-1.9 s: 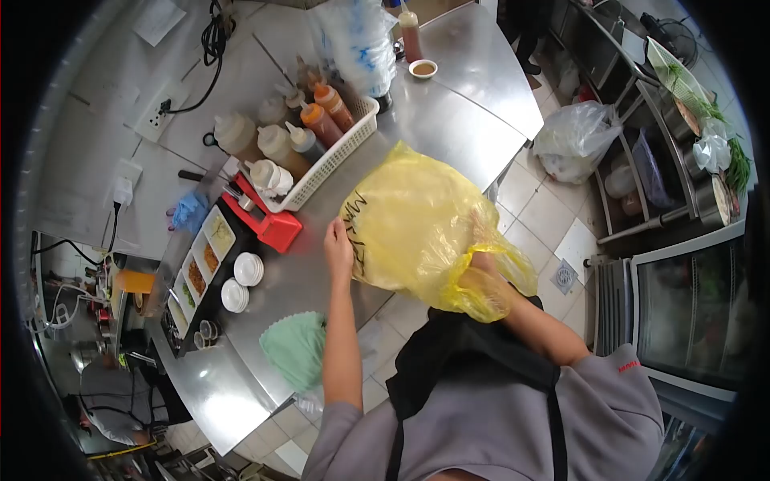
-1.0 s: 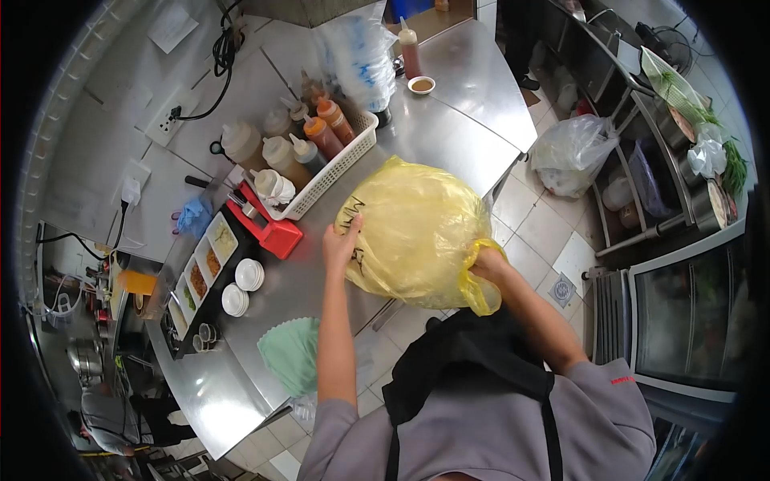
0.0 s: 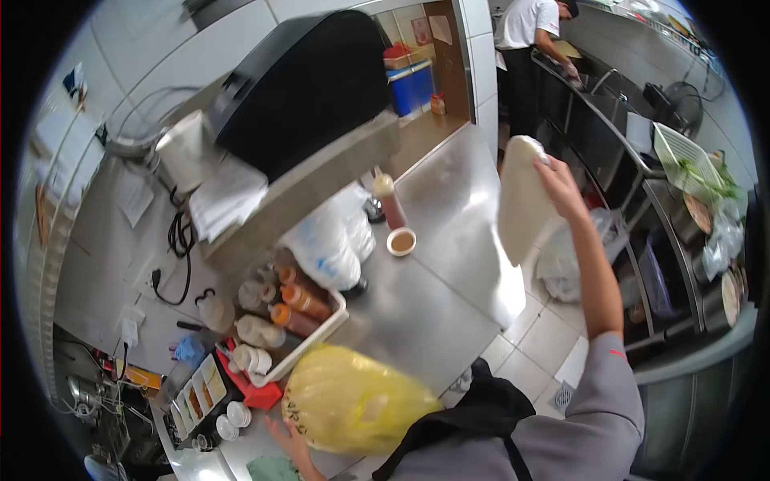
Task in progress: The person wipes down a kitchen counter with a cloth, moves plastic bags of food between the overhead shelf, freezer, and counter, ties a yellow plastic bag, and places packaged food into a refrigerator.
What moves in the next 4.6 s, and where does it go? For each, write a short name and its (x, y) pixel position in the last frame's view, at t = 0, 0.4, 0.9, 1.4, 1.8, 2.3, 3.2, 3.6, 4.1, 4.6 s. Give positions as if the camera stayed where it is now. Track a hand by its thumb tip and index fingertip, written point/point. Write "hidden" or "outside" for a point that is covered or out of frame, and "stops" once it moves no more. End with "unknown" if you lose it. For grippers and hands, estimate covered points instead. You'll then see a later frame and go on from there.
yellow plastic bag with black writing: (349, 400) (349, 400) (349, 400) (349, 400) (346, 402) (343, 399) (334, 410) (334, 410) (345, 401) (342, 410)
round pack of flat wrappers: (521, 198) (427, 147) (425, 141) (425, 143) (419, 142) (421, 148) stops
green cloth: (272, 470) (272, 470) (272, 470) (272, 470) (272, 470) (272, 470) (281, 458) (240, 480) (240, 472) (240, 472)
left hand: (289, 419)/(266, 416) (314, 428)/(288, 433) (330, 431)/(298, 445) (328, 428)/(294, 436) (330, 431)/(304, 434) (398, 426)/(378, 415) (318, 453)/(294, 447) (267, 458)/(238, 450) (401, 441)/(411, 390) (408, 424)/(418, 408)
right hand: (534, 159)/(528, 164) (449, 160)/(454, 156) (384, 196)/(380, 197) (426, 165)/(429, 158) (432, 155)/(430, 148) (436, 410)/(432, 413) outside (417, 419)/(437, 390) (395, 458)/(385, 426) (417, 465)/(431, 454)

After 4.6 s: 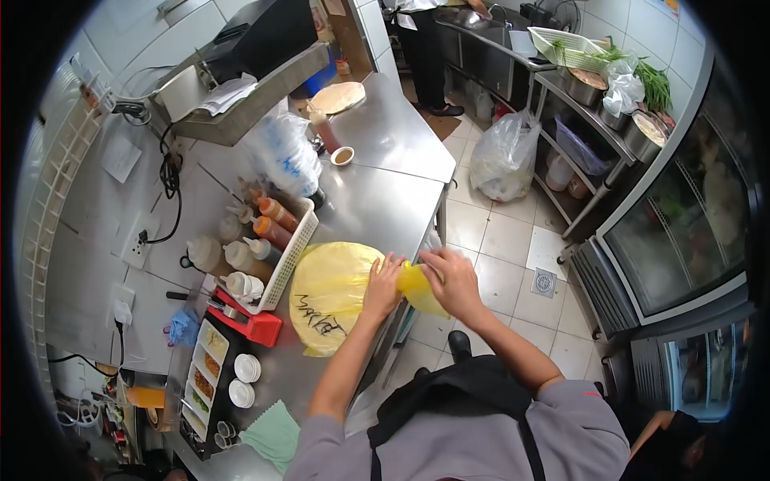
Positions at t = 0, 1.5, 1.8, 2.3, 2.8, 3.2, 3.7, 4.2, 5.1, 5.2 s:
left hand: (403, 284)/(404, 262) (390, 286)/(391, 282) (395, 295)/(394, 290) (394, 294)/(400, 284) (389, 290)/(394, 287) (387, 290)/(395, 288) (389, 279)/(401, 268) (396, 281)/(405, 280) (396, 282)/(400, 268) (392, 282)/(398, 268)
right hand: (422, 268)/(428, 255) (322, 312)/(318, 313) (418, 289)/(416, 288) (371, 283)/(370, 262) (402, 266)/(410, 254) (398, 286)/(398, 279) (399, 290)/(402, 285) (404, 306)/(415, 294) (404, 292)/(404, 288) (403, 292)/(404, 289)

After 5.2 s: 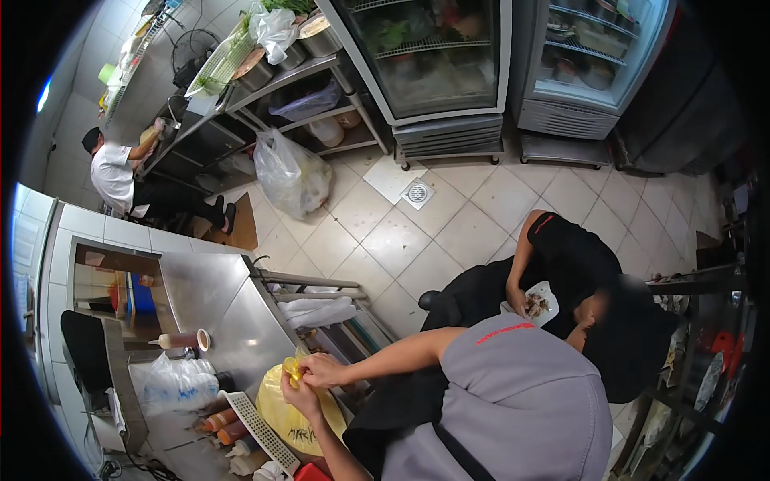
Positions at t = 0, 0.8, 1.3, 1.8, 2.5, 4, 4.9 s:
yellow plastic bag with black writing: (295, 410) (298, 411) (298, 414) (297, 413) (285, 421) (271, 392) (290, 329)
glass refrigerator door: (431, 51) (431, 51) (431, 51) (431, 51) (431, 51) (431, 51) outside
left hand: (297, 377)/(287, 366) (300, 378)/(292, 370) (295, 379)/(291, 377) (296, 376)/(294, 374) (297, 377)/(299, 377) (315, 360)/(282, 359) (528, 54)/(497, 23)
right hand: (304, 376)/(305, 372) (305, 379)/(308, 373) (303, 378)/(304, 373) (299, 371)/(299, 366) (300, 362)/(294, 357) (514, 37)/(524, 43) outside

